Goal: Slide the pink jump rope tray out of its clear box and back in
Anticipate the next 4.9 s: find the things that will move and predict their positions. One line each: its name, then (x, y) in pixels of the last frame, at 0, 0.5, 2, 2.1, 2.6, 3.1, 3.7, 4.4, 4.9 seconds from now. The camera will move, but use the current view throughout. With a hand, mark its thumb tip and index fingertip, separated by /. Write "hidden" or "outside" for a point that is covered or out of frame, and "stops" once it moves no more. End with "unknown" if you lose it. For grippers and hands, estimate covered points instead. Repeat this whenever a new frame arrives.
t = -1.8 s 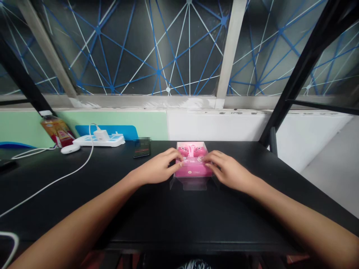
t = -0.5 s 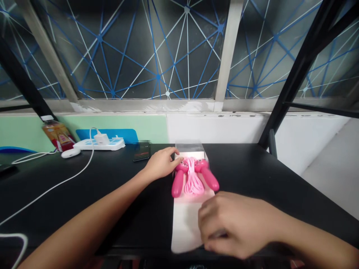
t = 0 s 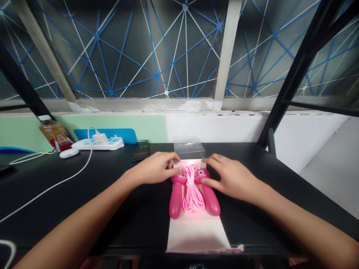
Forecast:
pink jump rope on cardboard tray: (195, 197) (189, 198) (192, 189) (191, 189) (188, 197) (192, 178) (194, 172) (189, 166) (188, 161)
clear plastic box: (189, 152) (189, 152) (186, 148) (185, 147) (182, 150) (188, 154) (194, 158) (188, 160) (188, 160)
left hand: (182, 168)/(180, 162) (175, 181)/(170, 175) (178, 158)/(178, 147) (176, 156)/(177, 149) (175, 158)/(172, 151) (173, 163)/(181, 158) (177, 167)/(187, 161) (179, 174)/(183, 166) (173, 173)/(179, 162)
right hand: (203, 180)/(201, 167) (199, 181)/(198, 174) (196, 201)/(181, 192) (195, 204)/(180, 194) (191, 213)/(176, 201) (192, 184)/(182, 173) (191, 233)/(183, 207) (204, 177)/(199, 157) (208, 171)/(204, 166)

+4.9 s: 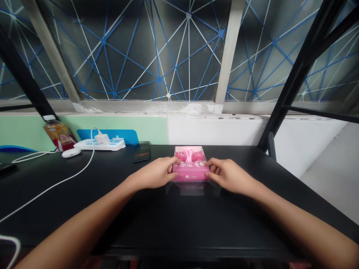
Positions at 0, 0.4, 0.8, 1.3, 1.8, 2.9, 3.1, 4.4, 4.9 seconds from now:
pink jump rope on cardboard tray: (190, 164) (190, 164) (189, 163) (190, 163) (190, 165) (191, 165) (192, 167) (198, 192) (196, 193)
clear plastic box: (190, 163) (190, 162) (189, 162) (190, 163) (189, 164) (191, 163) (190, 164) (193, 150) (191, 151)
left hand: (176, 175)/(182, 165) (177, 174)/(181, 166) (177, 174)/(184, 166) (178, 174)/(184, 166) (180, 176)/(183, 167) (180, 170)/(186, 168) (181, 167)/(185, 169) (183, 157)/(182, 151) (186, 174)/(184, 170)
right hand: (209, 174)/(205, 169) (209, 175)/(206, 168) (205, 184)/(200, 178) (206, 193)/(200, 179) (205, 175)/(199, 173) (206, 176)/(200, 171) (203, 197)/(195, 166) (208, 177)/(206, 179) (201, 179)/(200, 171)

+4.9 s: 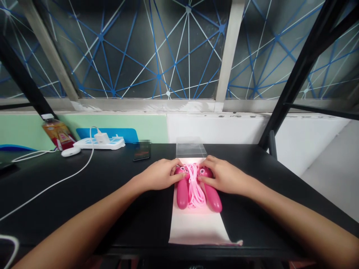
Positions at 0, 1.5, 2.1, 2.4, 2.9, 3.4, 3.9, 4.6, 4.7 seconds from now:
pink jump rope on cardboard tray: (196, 194) (196, 197) (198, 193) (198, 189) (196, 196) (197, 188) (199, 180) (197, 170) (195, 169)
clear plastic box: (191, 151) (191, 151) (191, 151) (192, 149) (188, 151) (191, 154) (195, 156) (197, 158) (195, 159)
left hand: (186, 174)/(183, 170) (185, 181)/(182, 172) (190, 173)/(186, 163) (183, 159)/(186, 150) (180, 160)/(179, 154) (174, 163)/(182, 159) (180, 169)/(189, 163) stops
right hand: (201, 179)/(201, 171) (203, 181)/(197, 171) (194, 217)/(183, 197) (201, 199)/(185, 194) (197, 208)/(184, 202) (202, 192)/(186, 186) (201, 185)/(189, 175) (196, 220)/(189, 198) (201, 220)/(188, 198)

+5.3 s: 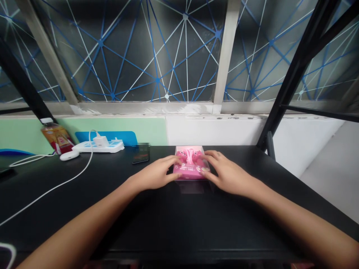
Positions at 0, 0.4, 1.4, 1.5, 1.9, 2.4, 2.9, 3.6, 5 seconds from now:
pink jump rope on cardboard tray: (190, 164) (189, 164) (190, 163) (191, 164) (190, 165) (190, 165) (190, 165) (190, 164) (194, 199)
clear plastic box: (190, 162) (189, 163) (190, 162) (191, 164) (190, 164) (190, 163) (190, 164) (190, 163) (189, 152)
left hand: (181, 177)/(184, 167) (175, 174)/(182, 166) (180, 173)/(182, 168) (182, 174)/(182, 169) (180, 175)/(185, 163) (174, 176)/(184, 166) (174, 174)/(184, 165) (179, 175)/(184, 163) (177, 160)/(177, 151)
right hand: (204, 174)/(199, 159) (209, 175)/(202, 165) (204, 184)/(202, 178) (205, 176)/(201, 174) (206, 175)/(198, 171) (212, 175)/(198, 171) (205, 172)/(199, 169) (203, 171)/(199, 167) (203, 179)/(201, 174)

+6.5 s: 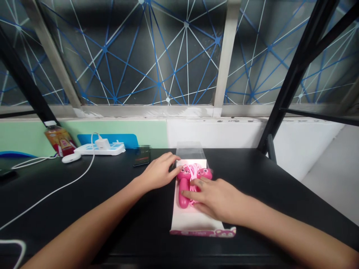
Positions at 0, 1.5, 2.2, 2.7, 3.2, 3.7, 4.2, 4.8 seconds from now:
pink jump rope on cardboard tray: (195, 194) (190, 172) (190, 168) (190, 166) (191, 166) (190, 165) (191, 167) (192, 171)
clear plastic box: (190, 155) (190, 164) stops
left hand: (181, 168)/(182, 162) (179, 173)/(183, 172) (181, 177)/(184, 172) (181, 174)/(182, 168) (177, 178)/(184, 169) (181, 176)/(182, 167) (176, 176)/(182, 169) (181, 170)/(183, 170)
right hand: (196, 204)/(184, 194) (201, 208)/(189, 198) (204, 182)/(198, 168) (206, 176)/(201, 167) (210, 181)/(202, 170) (204, 176)/(201, 171) (206, 176)/(200, 171) (203, 195)/(198, 169)

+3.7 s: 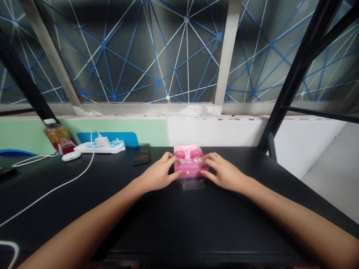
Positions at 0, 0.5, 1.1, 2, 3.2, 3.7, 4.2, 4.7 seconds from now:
pink jump rope on cardboard tray: (189, 162) (190, 164) (192, 168) (196, 196) (191, 193) (191, 196) (194, 190) (195, 185)
clear plastic box: (189, 161) (190, 163) (190, 163) (193, 153) (190, 150) (188, 152) (190, 158) (191, 158)
left hand: (180, 173)/(182, 164) (175, 173)/(182, 166) (180, 167)/(182, 167) (180, 162)/(180, 154) (181, 167)/(180, 161) (177, 161)/(179, 157) (175, 166)/(179, 166) (176, 166)/(181, 166)
right hand: (204, 173)/(201, 168) (207, 173)/(200, 168) (203, 193)/(198, 166) (208, 197)/(204, 196) (190, 224)/(181, 198) (193, 222)/(180, 198) (197, 190)/(184, 182) (190, 207)/(184, 201)

